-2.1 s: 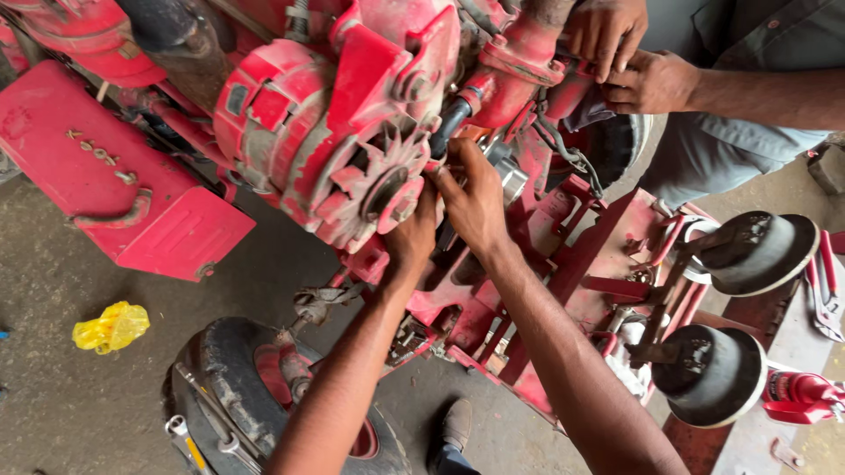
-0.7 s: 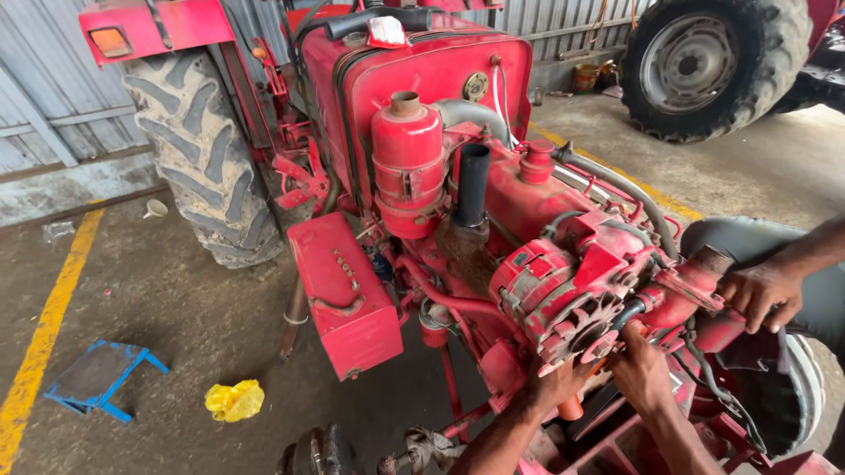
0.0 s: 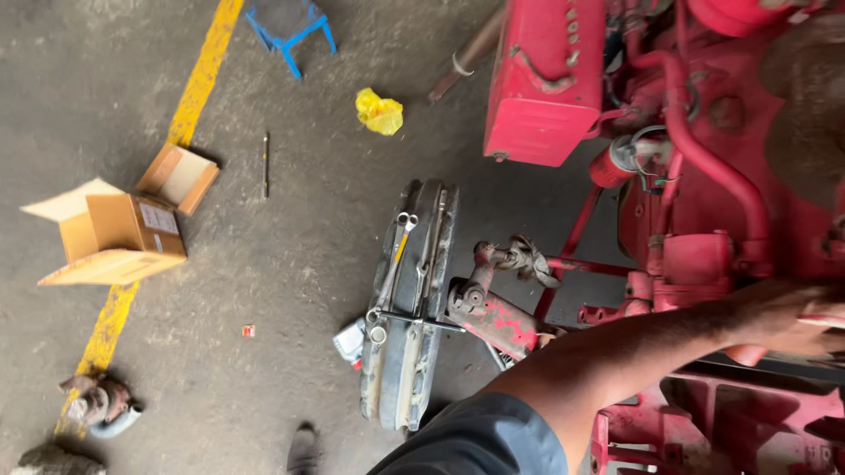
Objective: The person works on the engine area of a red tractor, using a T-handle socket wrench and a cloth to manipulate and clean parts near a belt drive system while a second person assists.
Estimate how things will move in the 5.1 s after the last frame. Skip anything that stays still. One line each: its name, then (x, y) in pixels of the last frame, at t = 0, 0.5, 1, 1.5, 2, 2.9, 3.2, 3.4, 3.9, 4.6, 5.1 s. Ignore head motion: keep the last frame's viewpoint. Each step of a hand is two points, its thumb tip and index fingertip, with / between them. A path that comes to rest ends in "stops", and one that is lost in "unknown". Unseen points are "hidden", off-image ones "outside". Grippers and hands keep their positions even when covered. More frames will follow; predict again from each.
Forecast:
left hand: (843, 342)/outside (811, 331)/(823, 317) (797, 325)/(824, 314) (532, 353)/(545, 331) (250, 262)/(260, 257) (375, 91)/(377, 105) (424, 46)/(425, 60) (432, 28)/(435, 43) outside (473, 411)/(478, 451) outside
right hand: (810, 331)/(822, 322) outside (840, 332)/outside (561, 399)/(564, 379) (336, 195)/(340, 198) outside outside outside (492, 12)/(467, 35) outside outside

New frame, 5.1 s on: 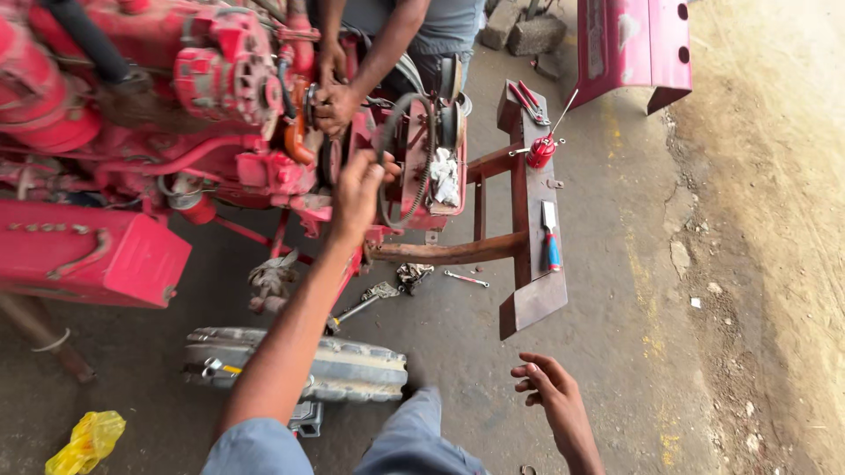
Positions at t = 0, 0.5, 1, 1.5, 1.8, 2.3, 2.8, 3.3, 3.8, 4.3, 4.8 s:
black rubber V-belt: (405, 161) (394, 93) (378, 12) outside (381, 9) (369, 51) (369, 23) (358, 96) (340, 84) (340, 69) (352, 29)
left hand: (378, 165)/(389, 159) (385, 99)/(393, 98) outside outside (363, 66)/(361, 62) (322, 117)/(314, 118) (382, 91)/(367, 80) (358, 147)/(356, 145) (344, 125)/(340, 117) (340, 92)/(336, 90) (348, 48)/(347, 51)
right hand: (536, 365)/(524, 358) (533, 233)/(522, 236) (461, 102)/(449, 112) (360, 53)/(367, 60) (372, 29)/(372, 39) outside/(370, 8) outside (360, 71)/(351, 84) (350, 52)/(339, 61) (339, 34)/(329, 46) (349, 15)/(344, 23)

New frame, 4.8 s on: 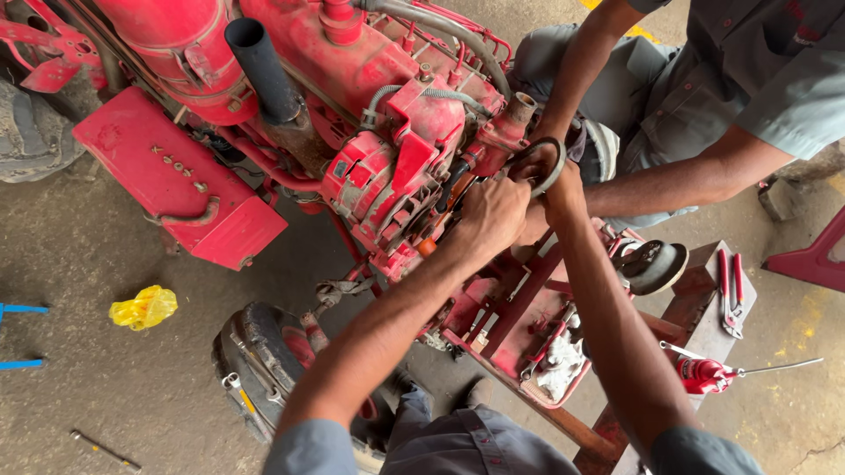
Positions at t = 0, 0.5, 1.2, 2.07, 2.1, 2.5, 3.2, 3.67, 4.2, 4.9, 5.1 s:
black rubber V-belt: (535, 172) (549, 103) hidden (493, 145) (492, 146) (493, 151) (464, 239) (465, 240) (466, 230) (494, 166) (495, 168)
left hand: (512, 197)/(509, 198) (529, 115)/(528, 112) (556, 72)/(540, 52) (450, 208)/(436, 199) (451, 207)/(436, 198) (467, 202)/(467, 184) (447, 204)/(445, 191) (455, 195)/(451, 187) (454, 199)/(452, 184) (447, 199)/(452, 187) (443, 209)/(447, 193)
right hand: (545, 148)/(534, 149) (562, 102)/(557, 88) (548, 116)/(553, 93) (463, 201)/(465, 179) (463, 199)/(464, 178) (462, 197)/(463, 194) (455, 198)/(468, 188) (461, 196)/(466, 188) (457, 191)/(472, 182) (456, 201)/(458, 183) (454, 203)/(457, 188)

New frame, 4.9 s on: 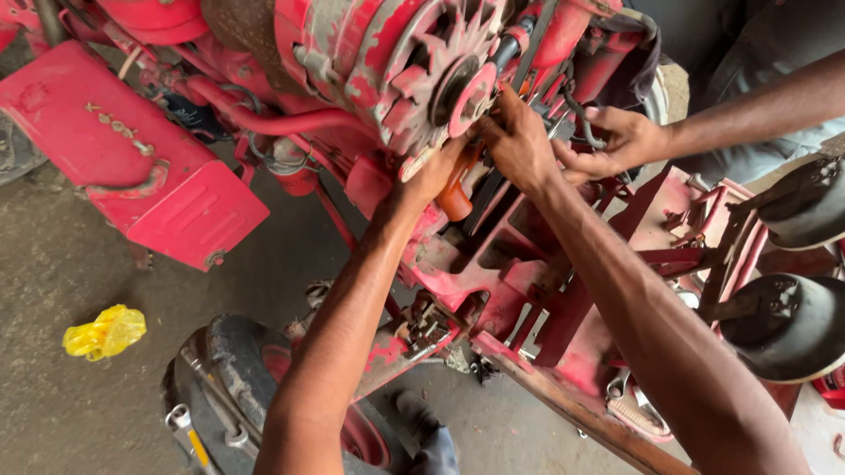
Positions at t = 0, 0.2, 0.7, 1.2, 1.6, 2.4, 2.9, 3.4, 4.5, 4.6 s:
black rubber V-belt: (524, 69) (526, 71) (527, 49) (536, 48) (532, 65) (525, 85) (522, 43) (542, 14) (439, 93) (439, 93)
white cloth rag: (684, 301) (684, 301) (684, 301) (684, 301) (684, 301) (684, 301) (684, 301) (684, 301) (684, 301) (700, 322)
left hand: (461, 141)/(466, 121) (457, 151)/(461, 126) (457, 135)/(454, 115) (453, 155)/(448, 129) (446, 188)/(439, 167) (458, 184)/(450, 175) (453, 175)/(444, 178) (477, 227)/(475, 209) (495, 365)/(492, 351) (544, 377)/(541, 363)
right hand: (476, 118)/(475, 95) (472, 129)/(474, 109) (469, 124)/(483, 112) (480, 135)/(496, 88) (486, 142)/(493, 111) (482, 174)/(485, 146) (504, 40)/outside outside (582, 377)/(573, 357) (634, 351)/(648, 336)

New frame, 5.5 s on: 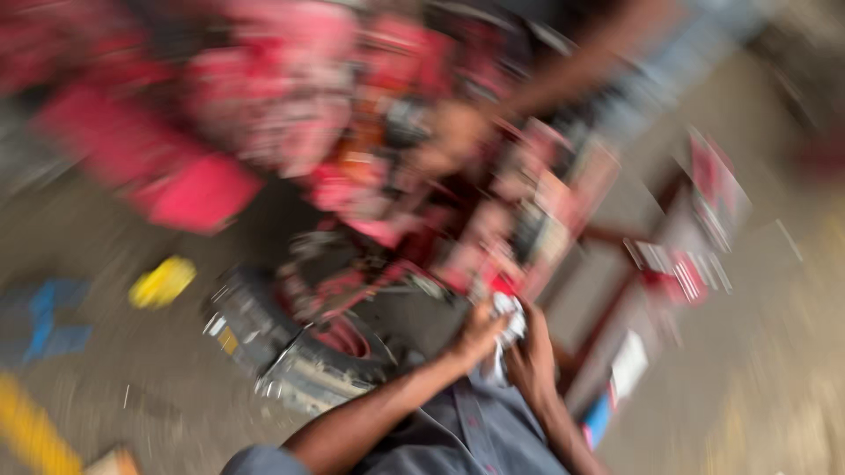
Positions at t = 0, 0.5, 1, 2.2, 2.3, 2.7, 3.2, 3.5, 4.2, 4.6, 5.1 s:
white cloth rag: (506, 323) (351, 351) (221, 411) (335, 418) (339, 380) (416, 321) (360, 333) (307, 350) (316, 401) (192, 468) outside
left hand: (513, 313)/(512, 309) (370, 303)/(363, 285) (264, 388)/(277, 358) (301, 317)/(321, 311) (342, 306)/(358, 294) (404, 335)/(410, 316) (319, 349)/(335, 342) (225, 366)/(243, 347) (310, 359)/(315, 344) (204, 410)/(223, 390) (181, 438)/(205, 418)
right hand: (510, 329)/(520, 298) (379, 320)/(352, 288) (280, 368)/(267, 347) (343, 352)/(342, 346) (352, 359)/(351, 342) (420, 268)/(417, 267) (428, 225)/(418, 229) (416, 240)/(402, 244) (331, 361)/(330, 367) (240, 436)/(246, 439) (7, 429)/(11, 422)

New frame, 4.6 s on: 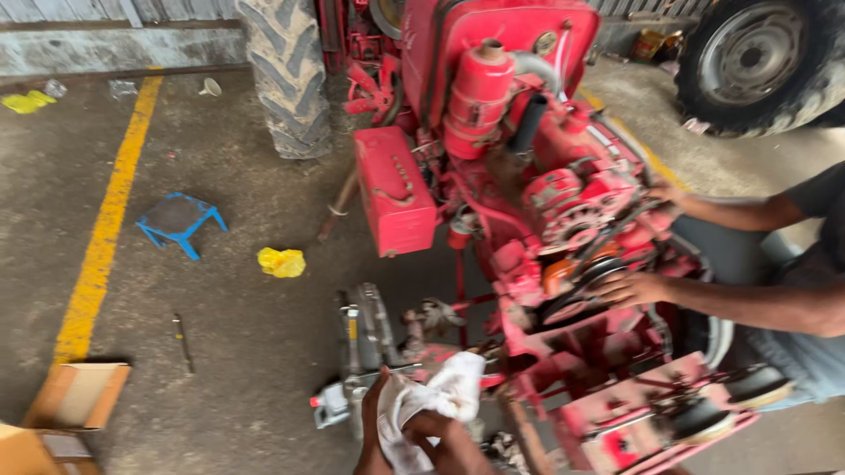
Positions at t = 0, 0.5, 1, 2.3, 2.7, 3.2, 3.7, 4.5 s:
white cloth rag: (425, 402) (364, 402) (397, 278) (241, 263) (275, 224) (301, 184) (310, 134) (397, 46)
left hand: (404, 375)/(415, 372) (363, 386)/(377, 386) (398, 361)/(411, 342) (222, 244)/(244, 242) (261, 204)/(262, 200) (293, 162)/(297, 162) (313, 124)/(316, 130) (393, 47)/(399, 45)
right hand: (410, 417)/(409, 424) (324, 289)/(321, 287) (406, 319)/(425, 296) (251, 248)/(242, 257) (272, 230)/(276, 232) (319, 192)/(321, 192) (383, 131)/(383, 133) (459, 146)/(465, 149)

